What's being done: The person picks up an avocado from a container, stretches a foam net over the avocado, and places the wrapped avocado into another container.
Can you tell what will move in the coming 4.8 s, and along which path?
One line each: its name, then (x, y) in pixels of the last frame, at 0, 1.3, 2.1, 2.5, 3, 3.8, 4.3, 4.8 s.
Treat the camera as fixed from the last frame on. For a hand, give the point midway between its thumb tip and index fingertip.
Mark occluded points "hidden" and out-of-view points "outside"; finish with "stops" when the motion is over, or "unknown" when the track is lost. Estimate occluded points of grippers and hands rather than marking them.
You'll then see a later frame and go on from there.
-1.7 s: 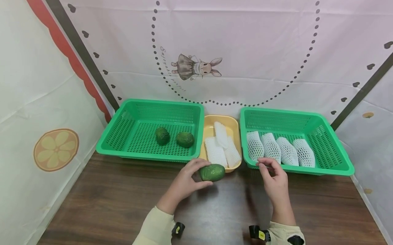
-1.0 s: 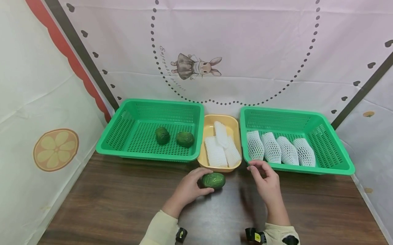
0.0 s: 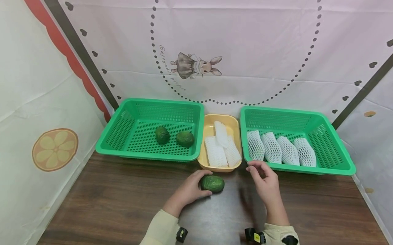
green avocado: (212, 184) (214, 187) (214, 187) (214, 187) (212, 186) (216, 182) (224, 171) (221, 177)
white foam net sleeve: (216, 152) (213, 147) (215, 145) (202, 169) (188, 169) (195, 175) (196, 177) (199, 178)
left hand: (204, 182) (190, 174) (191, 167) (194, 164) (183, 166) (186, 175) (187, 178) (190, 176)
right hand: (241, 164) (207, 153) (214, 146) (203, 170) (208, 181) (208, 181) (218, 171) (215, 175)

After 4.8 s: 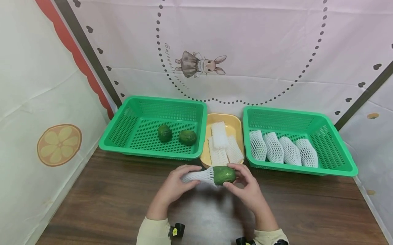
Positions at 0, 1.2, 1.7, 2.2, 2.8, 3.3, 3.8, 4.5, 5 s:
green avocado: (223, 176) (217, 179) (222, 180) (218, 184) (212, 184) (213, 183) (205, 179) (221, 169) (272, 134)
white foam net sleeve: (201, 176) (207, 180) (213, 182) (211, 185) (209, 184) (211, 183) (204, 177) (220, 167) (272, 131)
left hand: (193, 175) (206, 176) (204, 180) (207, 183) (211, 179) (211, 173) (194, 155) (203, 155) (187, 155)
right hand: (218, 173) (213, 176) (220, 177) (218, 182) (210, 182) (212, 180) (207, 176) (213, 170) (263, 138)

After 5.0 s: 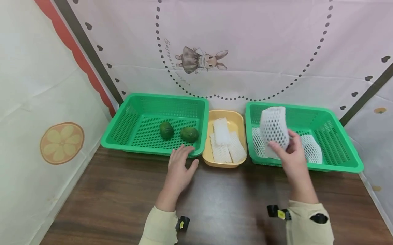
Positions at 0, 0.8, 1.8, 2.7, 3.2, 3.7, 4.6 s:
green avocado: (275, 131) (275, 138) (273, 142) stops
white foam net sleeve: (274, 128) (275, 136) (273, 140) stops
green avocado: (166, 131) (166, 131) (166, 131) (167, 130) (167, 132) (165, 131) (179, 118)
left hand: (189, 153) (190, 156) (190, 156) (161, 124) (165, 127) (162, 128) (174, 117)
right hand: (266, 135) (267, 140) (275, 133) (244, 151) (235, 155) (237, 156) (240, 157)

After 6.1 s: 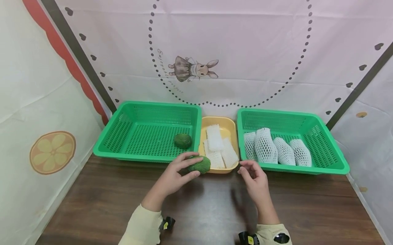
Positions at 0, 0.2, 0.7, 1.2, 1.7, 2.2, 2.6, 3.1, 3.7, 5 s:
green avocado: (200, 165) (203, 171) (207, 177) (211, 184) stops
white foam net sleeve: (215, 137) (215, 137) (215, 137) (215, 137) (215, 137) (215, 137) (215, 137) (215, 137) (214, 136) (209, 155)
left hand: (193, 165) (196, 169) (201, 178) (204, 182) (205, 186) (205, 185) (204, 184) (195, 181) (191, 180) (192, 164)
right hand: (232, 165) (232, 165) (233, 165) (233, 165) (232, 166) (232, 166) (232, 166) (217, 148) (209, 143) (223, 153)

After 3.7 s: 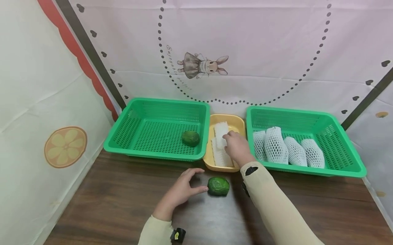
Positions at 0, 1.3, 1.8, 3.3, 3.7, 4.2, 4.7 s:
green avocado: (218, 186) (218, 186) (218, 186) (219, 185) (220, 182) (240, 158) (237, 164)
white foam net sleeve: (222, 135) (218, 154) (218, 168) (209, 164) (208, 165) (211, 168) (211, 168)
left hand: (198, 178) (200, 163) (203, 169) (195, 167) (195, 168) (196, 171) (197, 171)
right hand: (217, 142) (232, 152) (225, 163) (210, 182) (212, 178) (232, 159) (232, 162)

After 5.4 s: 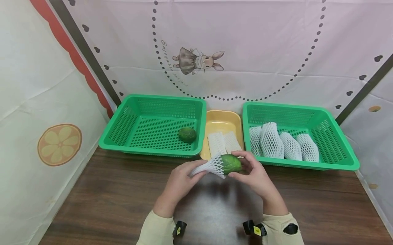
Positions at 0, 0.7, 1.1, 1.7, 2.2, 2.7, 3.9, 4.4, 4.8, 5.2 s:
green avocado: (230, 165) (224, 168) (221, 170) (230, 168) (225, 172) (221, 175) (218, 173) (218, 173) (220, 174) (222, 180)
white foam net sleeve: (210, 167) (211, 170) (212, 172) (215, 171) (218, 173) (218, 176) (219, 174) (220, 174) (221, 175) (221, 181)
left hand: (199, 167) (206, 169) (210, 170) (200, 171) (206, 171) (208, 173) (206, 170) (208, 172) (209, 172) (212, 180)
right hand: (222, 163) (218, 166) (216, 169) (227, 168) (224, 170) (220, 173) (221, 172) (221, 172) (233, 163) (214, 179)

